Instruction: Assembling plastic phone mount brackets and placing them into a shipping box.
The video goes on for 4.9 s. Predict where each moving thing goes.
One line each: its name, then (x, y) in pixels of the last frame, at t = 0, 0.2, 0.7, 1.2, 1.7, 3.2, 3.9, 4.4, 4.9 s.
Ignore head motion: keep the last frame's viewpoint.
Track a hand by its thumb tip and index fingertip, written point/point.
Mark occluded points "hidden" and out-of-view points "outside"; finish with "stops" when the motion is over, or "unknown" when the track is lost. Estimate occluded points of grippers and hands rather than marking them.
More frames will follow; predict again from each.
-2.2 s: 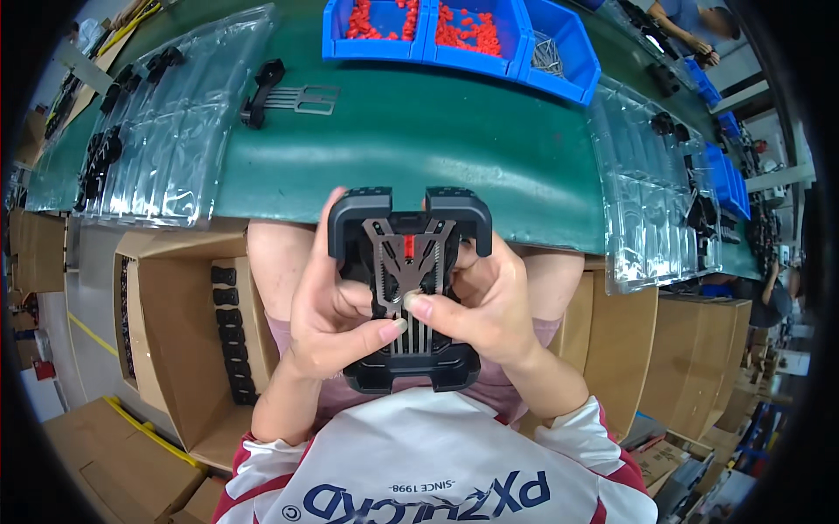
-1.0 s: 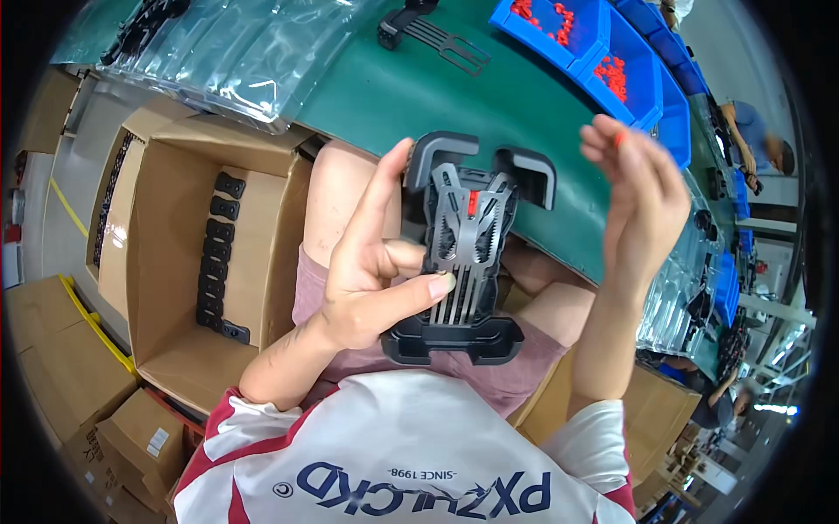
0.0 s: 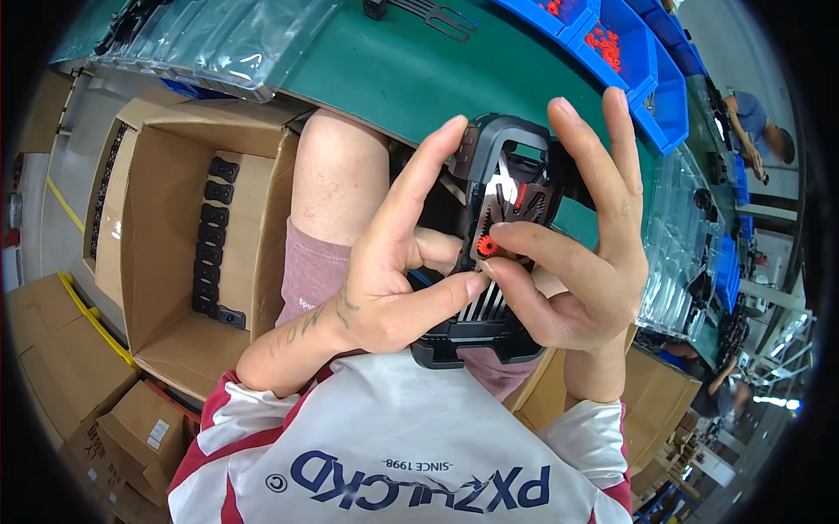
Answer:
black phone mount assembly: (503, 238) (507, 238) (503, 235) (482, 241) (483, 250) (527, 260) (518, 264) (513, 255) (508, 257)
small red gear: (486, 245) (486, 247) (489, 234) (456, 248) (458, 257) (513, 258) (505, 263) (497, 252) (495, 253)
small red gear: hidden hidden hidden hidden (602, 37) (537, 264) (534, 267) (527, 257) (523, 259)
left hand: (463, 293)/(443, 138) (463, 291)/(443, 140) (469, 276)/(436, 138) (437, 284)/(385, 109) (440, 290)/(391, 121) (497, 287)/(476, 146) (488, 286)/(458, 154) (492, 278)/(455, 151) (481, 279)/(458, 152)
right hand: (495, 253)/(498, 240) (493, 254)/(498, 238) (490, 240)/(511, 211) (593, 40)/(590, 33) (608, 33)/(606, 30) (543, 262)/(551, 251) (540, 268)/(541, 267) (553, 266)/(569, 263) (521, 266)/(537, 252)

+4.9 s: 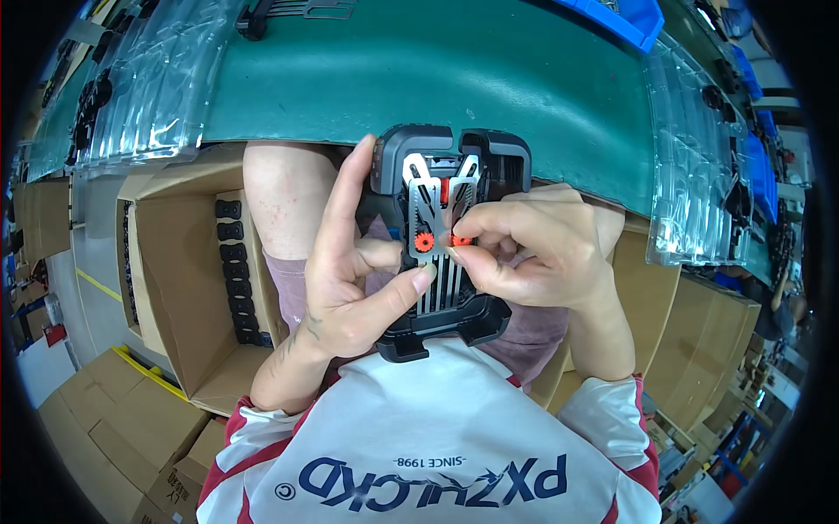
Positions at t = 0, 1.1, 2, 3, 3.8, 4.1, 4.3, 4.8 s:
black phone mount assembly: (442, 241) (433, 222) (424, 186) (356, 210) (359, 216) (357, 216) (355, 221) (355, 225)
small red gear: (425, 241) (412, 221) (405, 187) (339, 210) (341, 215) (339, 216) (338, 220) (337, 225)
small red gear: (460, 240) (452, 220) (444, 181) (373, 204) (375, 211) (374, 211) (371, 215) (370, 219)
left hand: (417, 272)/(353, 152) (413, 253)/(335, 133) (399, 221)/(332, 105) (339, 239)/(278, 145) (344, 242)/(277, 148) (339, 248)/(276, 150) (338, 241)/(270, 153) (338, 253)/(274, 154)
right hand: (465, 246)/(469, 229) (464, 206)/(479, 235) (520, 158)/(513, 142) outside outside outside outside outside

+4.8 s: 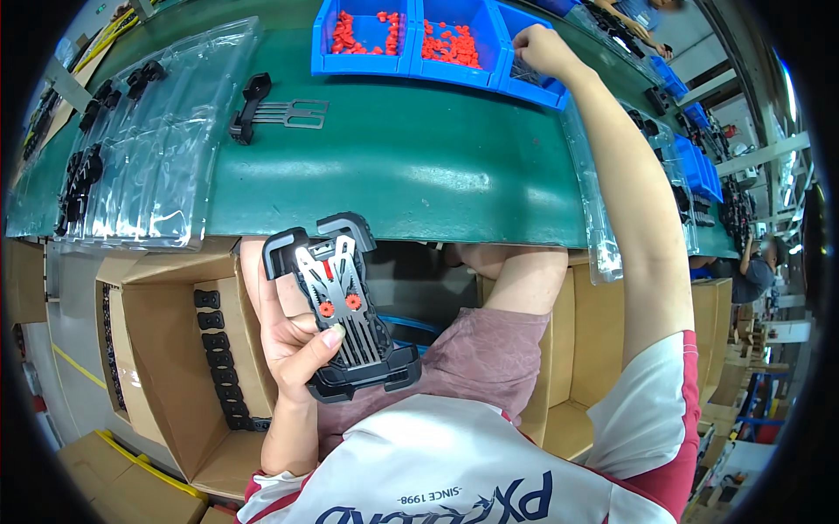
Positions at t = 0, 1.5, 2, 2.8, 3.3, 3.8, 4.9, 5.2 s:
black phone mount assembly: (341, 308) (350, 302) (368, 280) (375, 290) (366, 289) (366, 290) (362, 294) (356, 291)
small red gear: (326, 309) (335, 303) (351, 281) (359, 285) (350, 283) (351, 286) (346, 289) (341, 285)
small red gear: (353, 301) (363, 294) (382, 270) (389, 279) (379, 277) (379, 279) (373, 282) (367, 279)
thin metal spring: hidden (451, 133) (423, 258) (429, 278) (427, 284) (436, 292) (426, 283) (421, 285)
thin metal spring: hidden (452, 114) (421, 264) (425, 286) (420, 290) (419, 296) (409, 298) (409, 298)
left hand: (332, 332)/(265, 253) (339, 325)/(270, 250) (353, 313)/(285, 233) (355, 320)/(317, 225) (349, 318)/(314, 221) (350, 320)/(313, 224) (345, 329)/(311, 223) (341, 326)/(306, 222)
right hand: (519, 53)/(517, 48) (462, 100)/(457, 108) (423, 264)/(409, 252) (442, 271)/(421, 251) (444, 268)/(419, 240) (438, 285)/(418, 245) (426, 291)/(418, 272) (430, 296)/(416, 283)

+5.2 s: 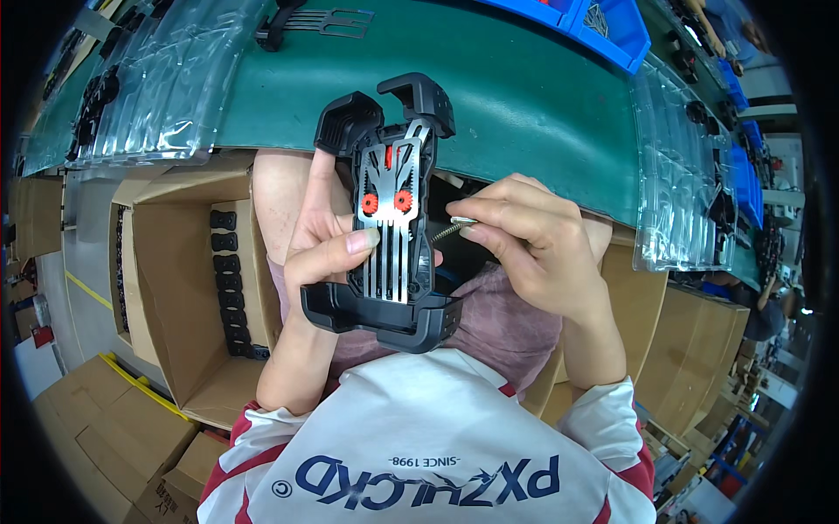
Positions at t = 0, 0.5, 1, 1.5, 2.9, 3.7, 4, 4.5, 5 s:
black phone mount assembly: (387, 212) (396, 218) (426, 208) (425, 211) (433, 216) (434, 214) (463, 210) (497, 184) (526, 146)
small red gear: (370, 203) (379, 209) (408, 207) (409, 211) (415, 216) (418, 214) (445, 209) (488, 180) (524, 139)
small red gear: (402, 200) (412, 207) (442, 199) (441, 200) (452, 211) (450, 204) (480, 203) (507, 180) (532, 129)
thin metal spring: (464, 220) (481, 218) (454, 241) (432, 248) (434, 261) (435, 252) (463, 252) (498, 222) (522, 184)
thin metal spring: (447, 232) (455, 232) (460, 242) (438, 240) (476, 258) (448, 252) (475, 248) (504, 222) (525, 179)
left hand: (361, 251)/(339, 126) (377, 253)/(344, 129) (412, 247)/(335, 131) (408, 247)/(337, 138) (409, 254)/(334, 130) (410, 243)/(337, 127) (436, 243)/(361, 119) (495, 208)/(458, 114) (546, 162)/(507, 111)
right hand: (472, 235)/(460, 216) (496, 218)/(492, 208) (450, 262)/(463, 215) (438, 262)/(444, 228) (500, 246)/(526, 192) (460, 269)/(450, 237) (534, 256)/(550, 213) (546, 312)/(560, 299) (540, 270)/(539, 267)

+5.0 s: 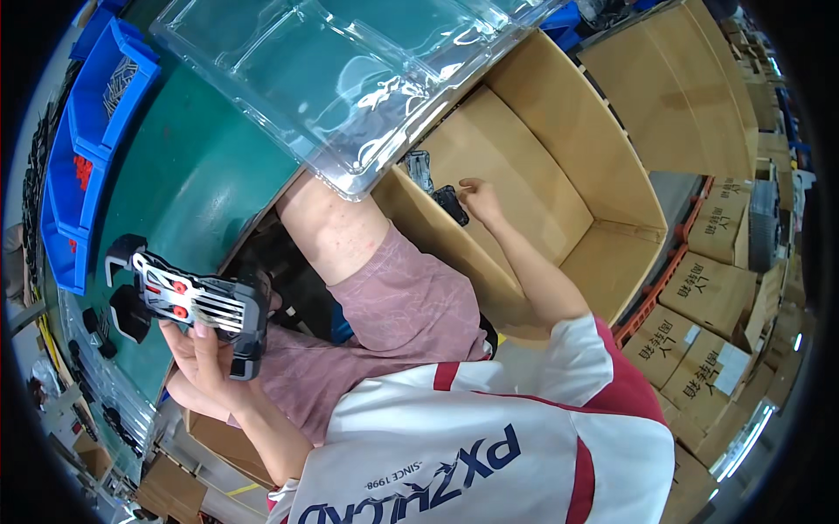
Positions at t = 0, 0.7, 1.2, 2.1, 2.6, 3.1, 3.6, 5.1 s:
black phone mount assembly: (190, 303) (216, 326) (212, 356) (246, 405) (232, 396) (231, 394) (217, 412) (179, 414)
small red gear: (180, 312) (210, 337) (215, 365) hidden hidden hidden hidden hidden
small red gear: (180, 288) (207, 312) (205, 345) hidden hidden hidden hidden hidden
thin metal spring: (220, 316) (246, 332) (233, 356) hidden hidden hidden hidden hidden
thin metal spring: (220, 307) (245, 323) (229, 349) hidden hidden hidden hidden hidden
black plastic cover plate: (450, 204) (491, 196) (259, 318) hidden hidden (232, 392) (211, 409) (185, 414)
left hand: (188, 324)/(169, 292) (227, 344)/(203, 320) (228, 373)/(214, 366) (261, 399)/(218, 383) (246, 398)/(211, 379) (235, 400)/(213, 377) (227, 403)/(201, 393) (173, 404)/(143, 389)
right hand: (458, 194)/(460, 186) (515, 216)/(504, 208) (301, 359)/(254, 267) (245, 399)/(189, 382) (232, 395)/(207, 387) (238, 393)/(238, 388) (213, 422)/(201, 401) (265, 440)/(201, 356)

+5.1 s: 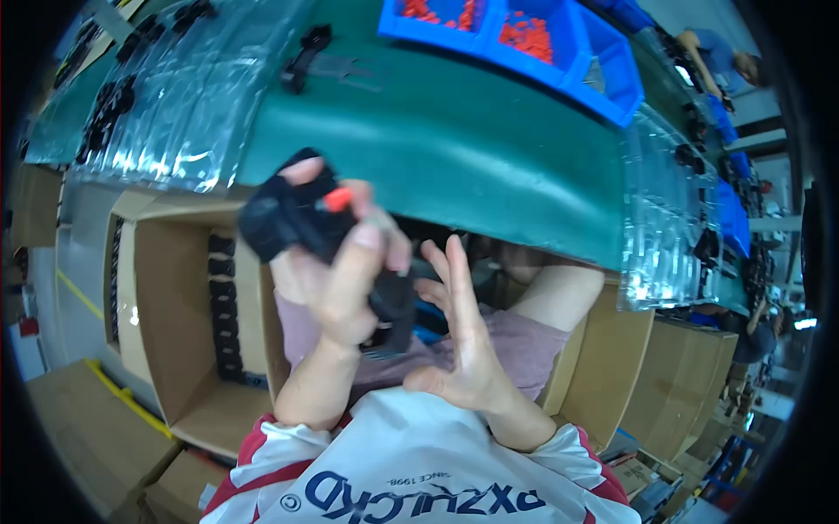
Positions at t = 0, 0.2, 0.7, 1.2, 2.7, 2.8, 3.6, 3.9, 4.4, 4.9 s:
black phone mount assembly: (328, 249) (377, 232) (665, 75) hidden hidden hidden hidden hidden hidden hidden
black plastic cover plate: (324, 257) (374, 239) hidden hidden hidden hidden hidden hidden hidden hidden
black plastic base plate: hidden hidden hidden hidden (371, 283) (394, 290) (481, 285) (472, 299) (471, 303) (450, 299)
red plastic button: hidden hidden hidden hidden (386, 272) (410, 270) (487, 261) (480, 270) (483, 275) (465, 267)
black corner clamp with metal rack: hidden hidden hidden hidden (677, 158) (677, 158) (678, 155) (673, 155) (647, 233) (513, 285)
left hand: (362, 233)/(303, 159) (424, 247)/(353, 151) (201, 314)/(202, 273) (284, 379)/(282, 377) (351, 311)/(362, 252) (377, 316)/(386, 256) (477, 290)/(484, 253) (455, 299)/(466, 260) (453, 302)/(474, 264) (415, 286)/(451, 256)
right hand: (388, 378)/(453, 244) (406, 357)/(462, 213) (646, 50)/(658, 51) outside (389, 285)/(390, 260) (407, 285)/(414, 257) (676, 172)/(677, 159) (677, 166)/(674, 155) (661, 226)/(651, 195) (519, 281)/(515, 220)

